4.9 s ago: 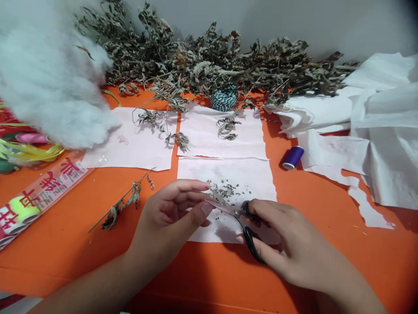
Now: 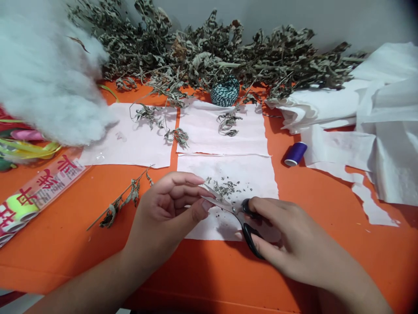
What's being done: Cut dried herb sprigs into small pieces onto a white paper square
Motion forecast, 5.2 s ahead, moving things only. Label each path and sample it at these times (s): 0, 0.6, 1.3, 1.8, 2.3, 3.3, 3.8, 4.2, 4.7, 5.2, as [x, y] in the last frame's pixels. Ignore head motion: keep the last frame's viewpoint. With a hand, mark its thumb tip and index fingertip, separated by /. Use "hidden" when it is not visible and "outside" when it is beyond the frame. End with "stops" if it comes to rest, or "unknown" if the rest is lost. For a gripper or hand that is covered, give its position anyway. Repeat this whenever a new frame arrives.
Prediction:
black-handled scissors: [236, 212] [237, 210] [237, 213] [237, 210] [236, 212] [236, 213] [236, 212] [236, 214] [235, 212] [258, 208]
small dried herb piece: [212, 199] [213, 197] [212, 198] [213, 197] [212, 198] [212, 198] [212, 198] [214, 199] [210, 196] [221, 208]
left hand: [213, 200]/[202, 184] [214, 200]/[203, 185] [214, 200]/[207, 183] [215, 200]/[206, 186] [215, 200]/[206, 185] [214, 201]/[205, 187] [214, 200]/[205, 189] [213, 200]/[209, 187] [211, 194]/[203, 185] [222, 204]/[208, 192]
right hand: [248, 230]/[255, 230] [250, 227]/[260, 231] [250, 230]/[258, 231] [250, 226]/[261, 232] [251, 231]/[259, 233] [249, 230]/[257, 234] [249, 228]/[261, 233] [249, 230]/[254, 230] [249, 228]/[258, 229] [240, 217]/[249, 219]

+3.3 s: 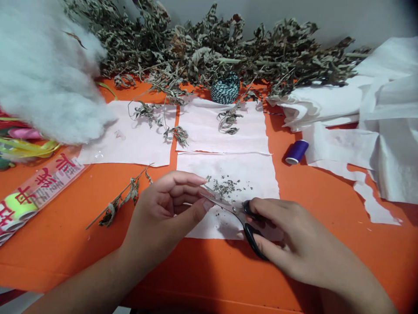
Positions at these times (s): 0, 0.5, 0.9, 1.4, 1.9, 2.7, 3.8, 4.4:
black-handled scissors: [236, 212] [236, 210] [237, 213] [236, 210] [259, 207] [242, 219] [272, 196] [276, 192]
small dried herb piece: [212, 196] [212, 196] [214, 198] [210, 195] [221, 207] [227, 217] [227, 217] [226, 213]
left hand: [214, 200]/[205, 186] [214, 199]/[205, 187] [213, 199]/[209, 186] [211, 193]/[203, 183] [222, 203]/[208, 191] [228, 213]/[216, 200] [228, 212]/[223, 206] [223, 211]/[222, 204]
right hand: [249, 229]/[258, 233] [250, 227]/[262, 232] [249, 229]/[255, 229] [250, 227]/[259, 228] [240, 216]/[250, 218] [232, 228]/[235, 229] [243, 216]/[240, 208] [251, 211]/[244, 206]

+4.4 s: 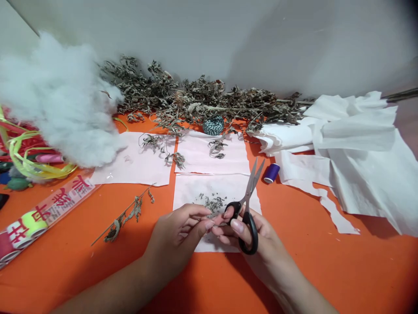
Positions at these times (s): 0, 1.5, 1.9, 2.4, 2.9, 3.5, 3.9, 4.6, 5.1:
black-handled scissors: [246, 204] [246, 207] [224, 222] [221, 225] [217, 227] stops
small dried herb piece: [214, 222] [214, 221] [204, 212] [196, 210] stops
left hand: [211, 222]/[211, 217] [208, 224]/[212, 230] [204, 211]/[201, 218] [195, 207]/[199, 220] [199, 210]/[209, 222] [197, 210]/[209, 221] [198, 209]/[207, 218] [199, 209]/[209, 223] [199, 210]/[210, 222]
right hand: [229, 218]/[227, 217] [228, 219]/[228, 216] [222, 241]/[233, 235] [220, 243]/[234, 240] [218, 247]/[233, 245] [217, 250]/[232, 249] [222, 249]/[228, 251] [221, 251]/[229, 252] [217, 252]/[230, 252]

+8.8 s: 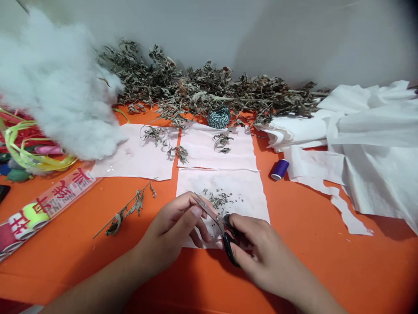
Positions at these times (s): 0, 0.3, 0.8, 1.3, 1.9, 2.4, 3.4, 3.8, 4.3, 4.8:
black-handled scissors: [220, 223] [221, 223] [221, 220] [221, 220] [221, 219] [221, 219] [226, 213] [228, 219] [237, 217] [261, 205]
left hand: [202, 204]/[213, 215] [202, 204]/[214, 216] [202, 202]/[213, 212] [201, 201]/[211, 216] [201, 203]/[206, 217] [201, 204]/[206, 219] [207, 207]/[206, 215] [216, 212]/[209, 218] [216, 218]/[216, 222] [215, 215]/[215, 219]
right hand: [229, 243]/[238, 247] [229, 244]/[236, 245] [230, 239]/[237, 244] [231, 240]/[239, 242] [232, 238]/[240, 241] [232, 238]/[240, 242] [240, 225]/[245, 228] [255, 219]/[254, 229] [273, 219]/[264, 221] [286, 210]/[282, 208]

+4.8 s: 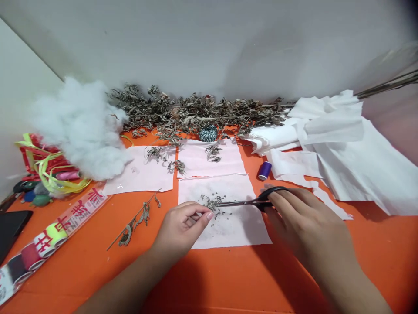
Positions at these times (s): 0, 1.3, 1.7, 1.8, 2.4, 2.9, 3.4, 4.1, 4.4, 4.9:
black-handled scissors: [250, 202] [256, 196] [254, 196] [255, 196] [244, 228] [225, 235] [253, 205] [249, 201] [246, 209] [238, 212]
leafy dried herb sprig: [135, 222] [135, 222] [135, 222] [146, 216] [164, 228] [189, 241] [208, 245] [184, 228] [177, 227] [184, 227]
left hand: [211, 214]/[212, 218] [207, 219]/[215, 204] [147, 197]/[149, 195] [151, 196]/[154, 198] [182, 198]/[183, 203] [213, 211]/[216, 213] [217, 210]/[219, 205] [200, 199]/[201, 197] [195, 194]/[192, 193] [197, 193]/[196, 193]
right hand: [269, 203]/[266, 202] [258, 200]/[260, 192] [259, 201]/[259, 193] [260, 202]/[259, 193] [243, 233]/[235, 224] [219, 246]/[215, 237] [236, 223]/[229, 218] [252, 212]/[258, 213] [255, 219]/[259, 221] [253, 221]/[257, 223]

